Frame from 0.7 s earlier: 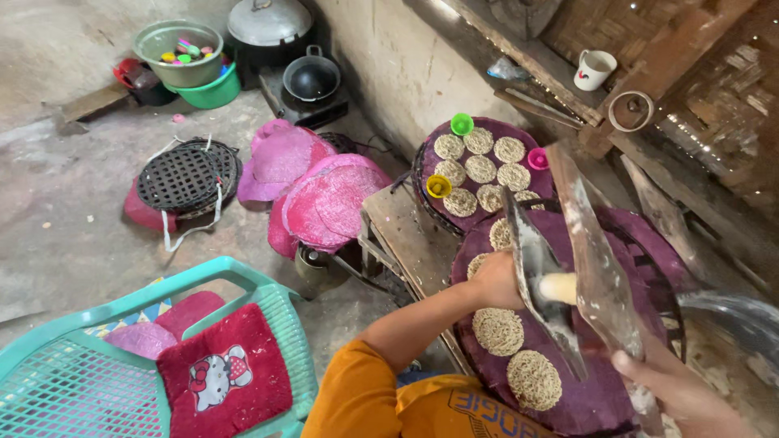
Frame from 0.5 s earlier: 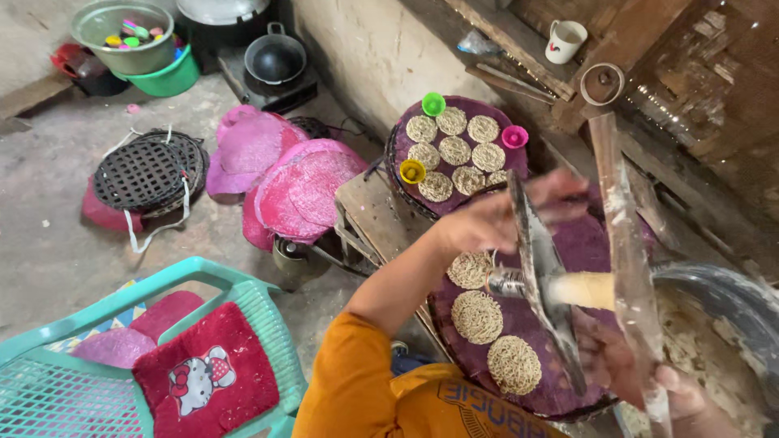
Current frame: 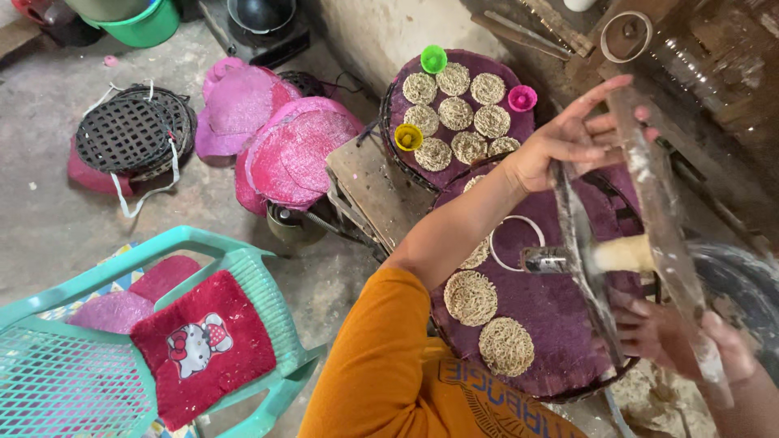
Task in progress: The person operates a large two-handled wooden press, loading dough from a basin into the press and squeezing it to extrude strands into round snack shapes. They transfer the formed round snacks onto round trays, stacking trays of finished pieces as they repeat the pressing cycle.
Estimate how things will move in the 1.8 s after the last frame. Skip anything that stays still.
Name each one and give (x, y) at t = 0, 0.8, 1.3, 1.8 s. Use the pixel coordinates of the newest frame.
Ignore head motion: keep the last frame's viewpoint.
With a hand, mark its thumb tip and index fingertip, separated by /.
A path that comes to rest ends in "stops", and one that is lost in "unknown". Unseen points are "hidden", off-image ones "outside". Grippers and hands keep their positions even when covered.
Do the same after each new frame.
two-handled wooden dough press: (623, 253) (573, 217) (571, 246) (571, 243)
left hand: (595, 148)/(635, 69) (506, 58)/(551, 58) (490, 93)/(555, 96) (489, 87)/(564, 84)
right hand: (703, 316)/(609, 292) (610, 269)/(582, 266) (601, 305)/(586, 294) (608, 304)/(591, 283)

